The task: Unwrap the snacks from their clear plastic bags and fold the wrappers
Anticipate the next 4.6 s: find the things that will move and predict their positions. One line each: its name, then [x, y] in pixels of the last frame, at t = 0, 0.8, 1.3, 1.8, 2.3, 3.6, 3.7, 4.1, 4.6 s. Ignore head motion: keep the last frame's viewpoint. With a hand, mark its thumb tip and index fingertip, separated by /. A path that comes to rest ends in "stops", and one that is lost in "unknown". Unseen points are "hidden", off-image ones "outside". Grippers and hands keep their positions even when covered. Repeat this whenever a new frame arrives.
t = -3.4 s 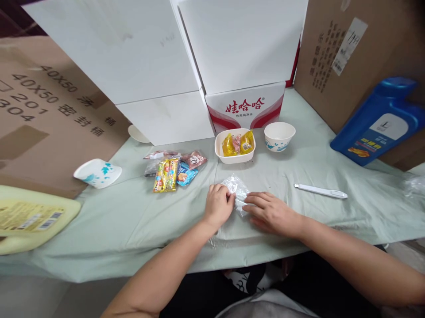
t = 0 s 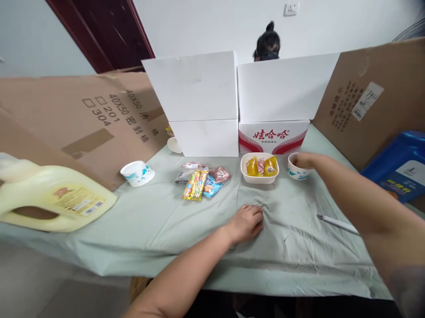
clear plastic wrapper: [195, 185] [212, 180] [278, 227] [276, 227] [274, 220] [272, 217] [274, 211] [273, 222] [269, 235]
yellow snack sticks: [195, 185] [211, 180] [280, 228] [278, 229] [278, 220] [273, 217] [276, 211] [278, 218] [278, 218]
white utility knife: [340, 224] [323, 216] [307, 207] [327, 212] [350, 219] stops
left hand: [260, 225]/[262, 222] [211, 187]/[205, 186] [275, 237]/[273, 217] [262, 225]/[264, 220] [260, 210]/[260, 206] [256, 210]/[256, 212] [254, 209]/[256, 212] [257, 237]/[253, 243] [256, 277]/[253, 271]
right hand: [294, 165]/[295, 165] [323, 213]/[322, 215] [306, 211]/[302, 210] [308, 219]/[301, 219] [297, 220]/[292, 216] [297, 224]/[295, 221] [302, 219]/[300, 218] [318, 217]/[307, 222] [311, 250]/[292, 254]

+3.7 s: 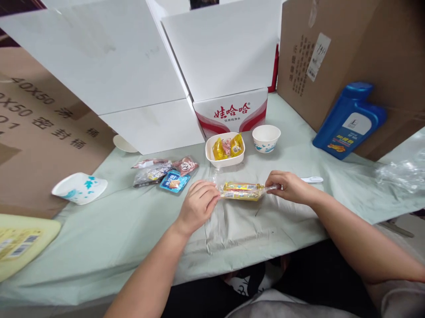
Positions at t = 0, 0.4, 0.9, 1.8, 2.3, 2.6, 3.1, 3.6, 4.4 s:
clear plastic wrapper: [240, 191] [243, 201] [241, 214] [243, 216] [239, 219] [239, 219] [239, 219] [239, 219] [239, 207]
yellow snack sticks: [242, 191] [244, 197] [244, 197] [242, 201] [238, 207] [218, 189] [218, 147] stops
left hand: [218, 195]/[221, 197] [227, 220]/[225, 226] [231, 255]/[229, 251] [223, 199]/[230, 188] [229, 216]/[235, 200] [219, 201]/[220, 187] [222, 144]/[214, 146] [233, 193]/[234, 191] [214, 194]/[211, 181]
right hand: [268, 191]/[267, 190] [282, 185]/[273, 193] [277, 217]/[261, 225] [250, 209]/[242, 191] [245, 219]/[242, 186] [245, 219]/[242, 189] [245, 217]/[242, 190] [244, 217]/[243, 189] [257, 192]/[261, 172]

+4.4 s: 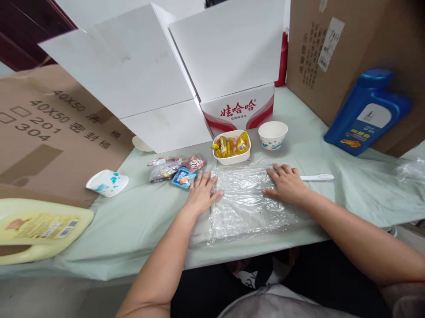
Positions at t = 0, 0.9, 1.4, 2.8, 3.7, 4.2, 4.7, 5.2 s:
clear plastic wrapper: [244, 203] [249, 207] [246, 199] [246, 192] [246, 192] [246, 193] [245, 190] [243, 189]
white utility knife: [313, 178] [313, 178] [313, 178] [314, 177] [296, 178] [310, 177] stops
left hand: [221, 190]/[218, 178] [220, 232]/[223, 235] [216, 195]/[218, 195] [245, 222]/[249, 197] [244, 220]/[246, 195] [226, 212]/[230, 211] [214, 197]/[214, 198] [212, 189]/[212, 185]
right hand: [263, 189]/[267, 169] [293, 221]/[288, 228] [273, 181]/[267, 178] [288, 171]/[282, 165] [294, 181]/[290, 180] [281, 204]/[277, 201] [283, 190]/[281, 191] [274, 178]/[274, 179]

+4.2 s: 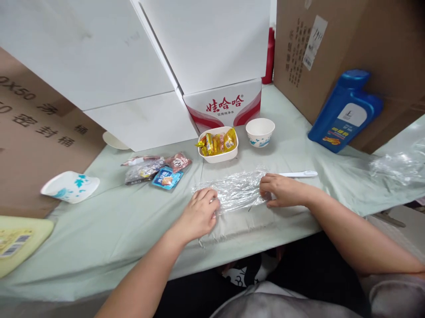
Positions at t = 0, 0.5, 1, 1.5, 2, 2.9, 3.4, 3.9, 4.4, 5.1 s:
clear plastic wrapper: [234, 192] [232, 189] [230, 188] [227, 189] [231, 187] [247, 208] [246, 199] [239, 197] [239, 203] [238, 205]
left hand: [212, 213]/[217, 212] [199, 198]/[199, 199] [197, 190]/[197, 185] [194, 185]/[195, 177] unknown
right hand: [268, 202]/[264, 199] [270, 187]/[267, 189] [261, 176]/[261, 177] [253, 182]/[253, 174] [256, 191]/[252, 175] [259, 189]/[247, 193] [246, 176]/[239, 172] [241, 200]/[234, 197] [242, 220]/[232, 193] [245, 218]/[248, 222]

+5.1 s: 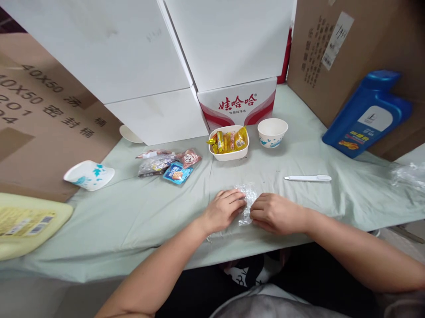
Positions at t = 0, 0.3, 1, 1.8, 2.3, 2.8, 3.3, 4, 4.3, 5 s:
clear plastic wrapper: [246, 204] [249, 200] [249, 196] [246, 197] [262, 144] hidden hidden hidden hidden hidden
clear plastic wrapper: [189, 158] [189, 158] [189, 158] [189, 158] [189, 158] [189, 158] [189, 158] [212, 178] [233, 191] [244, 196]
reddish-brown snack packet: [189, 158] [189, 158] [189, 158] [189, 158] [189, 158] [189, 158] [189, 158] [214, 176] [235, 191] [245, 197]
blue snack packet: [177, 173] [177, 173] [177, 173] [177, 173] [177, 173] [177, 173] [184, 172] [178, 184] stops
white utility knife: [308, 178] [308, 178] [308, 178] [308, 178] [308, 178] [308, 178] [308, 178] [293, 181] [292, 177] [301, 184]
left hand: [240, 208]/[247, 205] [237, 207]/[247, 208] [233, 204]/[245, 202] [240, 212]/[246, 209] [240, 209]/[244, 203] [229, 198]/[233, 192] [186, 171]/[185, 164] [198, 175]/[197, 179] [221, 189]/[220, 185] [235, 201]/[236, 196]
right hand: [254, 218]/[257, 222] [253, 193]/[252, 194] [251, 187]/[253, 189] [253, 205]/[245, 199] [268, 149]/[263, 151] [270, 135]/[272, 136] unknown

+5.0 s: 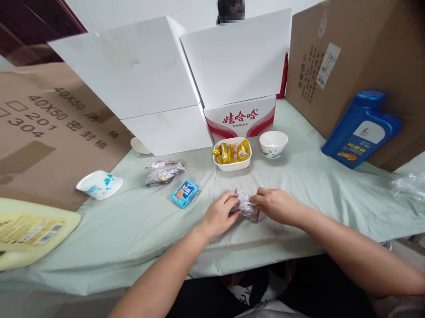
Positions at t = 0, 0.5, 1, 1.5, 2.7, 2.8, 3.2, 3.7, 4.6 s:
clear plastic wrapper: [248, 206] [246, 205] [237, 203] [243, 203] [246, 217] [244, 218] [247, 219] [246, 214] [248, 211]
reddish-brown snack packet: [248, 207] [246, 206] [242, 203] [243, 203] [243, 203] [240, 203] [243, 205] [224, 156] [237, 152]
left hand: [239, 211]/[240, 205] [235, 206]/[241, 200] [205, 198]/[213, 197] [230, 205]/[232, 196] [232, 215]/[235, 199] [236, 215]/[243, 208] [234, 215]/[240, 197] [222, 155]/[225, 158] [228, 198]/[225, 190]
right hand: [260, 204]/[254, 203] [251, 211]/[245, 195] [260, 199]/[257, 200] [260, 200]/[251, 194] [255, 205]/[251, 193] [252, 209]/[245, 199] [254, 218]/[250, 187] [253, 219]/[250, 190] [266, 195]/[267, 176]

